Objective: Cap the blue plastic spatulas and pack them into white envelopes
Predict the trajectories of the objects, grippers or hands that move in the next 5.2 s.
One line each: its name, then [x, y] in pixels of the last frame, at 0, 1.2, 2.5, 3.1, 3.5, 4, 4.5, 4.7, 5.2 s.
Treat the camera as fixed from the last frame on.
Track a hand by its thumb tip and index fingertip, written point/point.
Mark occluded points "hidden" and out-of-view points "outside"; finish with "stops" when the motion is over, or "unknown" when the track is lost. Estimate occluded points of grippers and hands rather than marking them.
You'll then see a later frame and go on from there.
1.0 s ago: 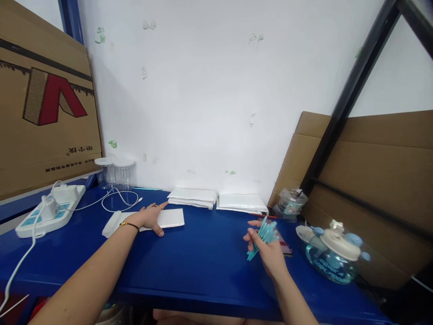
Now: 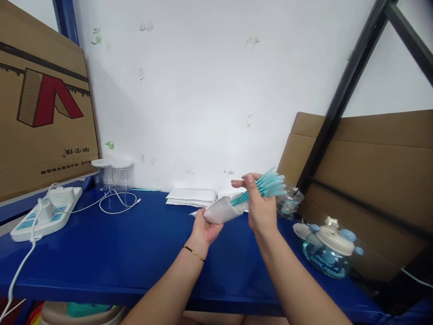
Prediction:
white padded envelope: [221, 210] [229, 199] [197, 194] [194, 210] [208, 201] [216, 199] [208, 196] [192, 195] [162, 199]
bunch of blue plastic spatulas: [258, 189] hidden hidden hidden hidden hidden [240, 226] [237, 225] [240, 214]
left hand: [211, 208]/[214, 203] [211, 215]/[214, 216] [191, 204]/[194, 206] [181, 197]/[179, 196] [203, 189]/[197, 181] [211, 186]/[208, 180] [203, 184]/[199, 177] [184, 181]/[184, 176] [141, 184]/[148, 182]
right hand: [250, 177]/[246, 179] [250, 176]/[251, 182] [213, 201]/[210, 190] [222, 218]/[219, 209] [237, 215]/[230, 206] [245, 217]/[243, 208] [243, 219]/[244, 219] [245, 220]/[245, 219] [257, 197]/[254, 200]

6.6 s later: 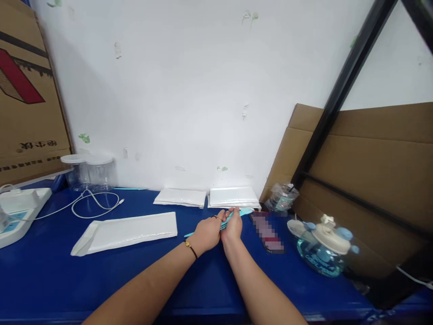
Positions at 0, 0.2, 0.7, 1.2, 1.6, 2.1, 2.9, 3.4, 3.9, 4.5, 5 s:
bunch of blue plastic spatulas: [227, 219] [223, 222] [214, 234] [217, 235] [214, 235] [212, 235] hidden hidden hidden hidden hidden
blue plastic spatula: hidden hidden [231, 252] [231, 252] [207, 261] [206, 252] stops
blue plastic spatula: hidden hidden hidden hidden hidden [208, 221] [198, 214] stops
left hand: [220, 232]/[226, 215] [215, 227]/[218, 224] [217, 251]/[216, 219] [224, 238]/[216, 221] [212, 232]/[218, 224] [203, 221]/[204, 222] [197, 215]/[197, 213] [198, 220]/[197, 221] [197, 217]/[197, 216] [188, 213]/[186, 214] [203, 222]/[200, 226]
right hand: [237, 207]/[231, 210] [239, 205]/[238, 208] [239, 212]/[235, 214] [246, 225]/[243, 216] [220, 260]/[215, 261] [222, 220]/[221, 217] [226, 221]/[225, 219] [223, 223]/[224, 224] [233, 229]/[233, 226] [232, 221]/[233, 220] [225, 227]/[227, 226]

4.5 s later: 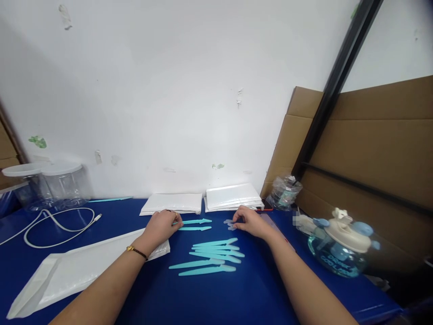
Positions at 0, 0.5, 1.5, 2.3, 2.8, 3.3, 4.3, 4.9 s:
blue plastic spatula: [196, 264] [196, 264] [196, 264] [196, 264] [196, 264] [196, 264] [205, 242] hidden
left hand: [182, 223]/[180, 225] [201, 233]/[197, 238] [194, 225]/[193, 230] [197, 234]/[197, 230] [187, 228]/[187, 231] [204, 251]/[203, 249] [198, 241]/[196, 243] [209, 265]/[205, 258]
right hand: [234, 227]/[235, 224] [228, 235]/[230, 233] [230, 229]/[232, 229] [235, 251]/[234, 246] [235, 225]/[235, 225] [231, 260]/[230, 253] [220, 242]/[220, 243] [231, 240]/[230, 239]

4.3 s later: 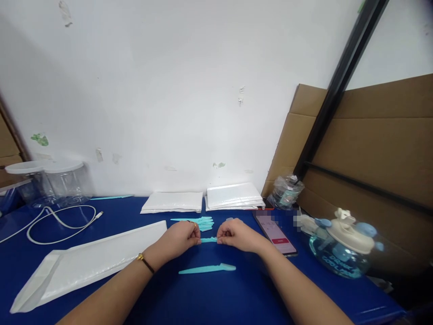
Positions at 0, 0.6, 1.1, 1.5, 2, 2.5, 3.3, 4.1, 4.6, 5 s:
blue plastic spatula: [207, 269] [212, 266] [205, 235] [206, 229] [202, 222] [199, 219] [198, 219] [202, 259] stops
blue plastic spatula: [205, 240] hidden hidden hidden hidden hidden hidden hidden [196, 226] [197, 225]
clear plastic cap: hidden hidden hidden [225, 227] [228, 213] [228, 213] [224, 212] hidden hidden hidden
left hand: [199, 240]/[197, 241] [209, 264]/[206, 257] [201, 234]/[200, 239] [203, 228]/[201, 232] [201, 221]/[201, 232] [199, 219]/[197, 223] [198, 221]/[198, 225] [198, 237]/[198, 232] [190, 225]/[189, 225] [192, 226]/[191, 226]
right hand: [221, 241]/[220, 242] [232, 239]/[230, 238] [229, 231]/[229, 234] [225, 227]/[225, 228] [234, 212]/[231, 209] [233, 213]/[232, 208] [231, 211]/[229, 212] [222, 236]/[225, 239] [221, 225]/[221, 228] [221, 223]/[220, 226]

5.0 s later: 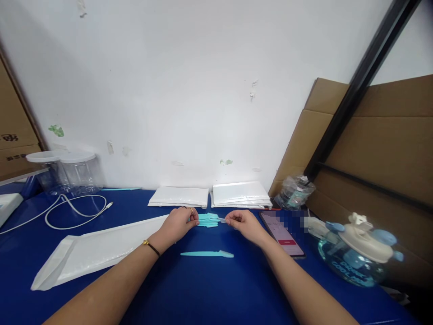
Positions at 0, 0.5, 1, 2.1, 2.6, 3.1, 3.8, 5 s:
blue plastic spatula: [202, 220] [204, 245] stops
blue plastic spatula: hidden hidden [203, 223] [207, 236] [206, 240] stops
blue plastic spatula: hidden hidden hidden hidden [200, 223] [203, 219] [206, 221] [206, 236]
left hand: [198, 222]/[196, 221] [200, 229]/[200, 226] [198, 224]/[196, 226] [204, 235]/[202, 237] [198, 225]/[199, 223] [199, 217]/[198, 223] [202, 218]/[201, 224] [196, 217]/[196, 220]
right hand: [226, 220]/[225, 223] [238, 225]/[236, 226] [239, 230]/[237, 229] [226, 240]/[226, 239] [247, 222]/[244, 223] [239, 219]/[239, 220] [228, 224]/[228, 225] [241, 218]/[243, 218]

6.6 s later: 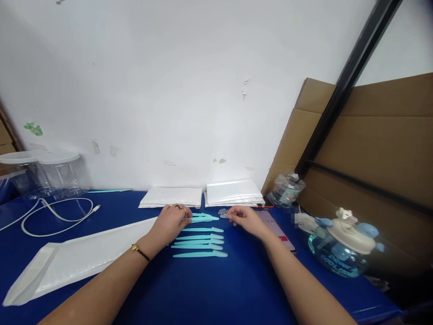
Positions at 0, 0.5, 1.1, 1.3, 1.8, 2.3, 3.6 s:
blue plastic spatula: hidden hidden hidden [193, 223] [197, 215] [201, 218] hidden
clear plastic cap: hidden hidden [240, 213] [236, 215] [223, 212] [217, 216] hidden
right hand: [228, 216]/[228, 217] [227, 217]/[227, 213] [241, 210]/[241, 213] [238, 214]/[238, 216] [226, 212]/[226, 208] [220, 219]/[219, 214] [224, 220]/[226, 219]

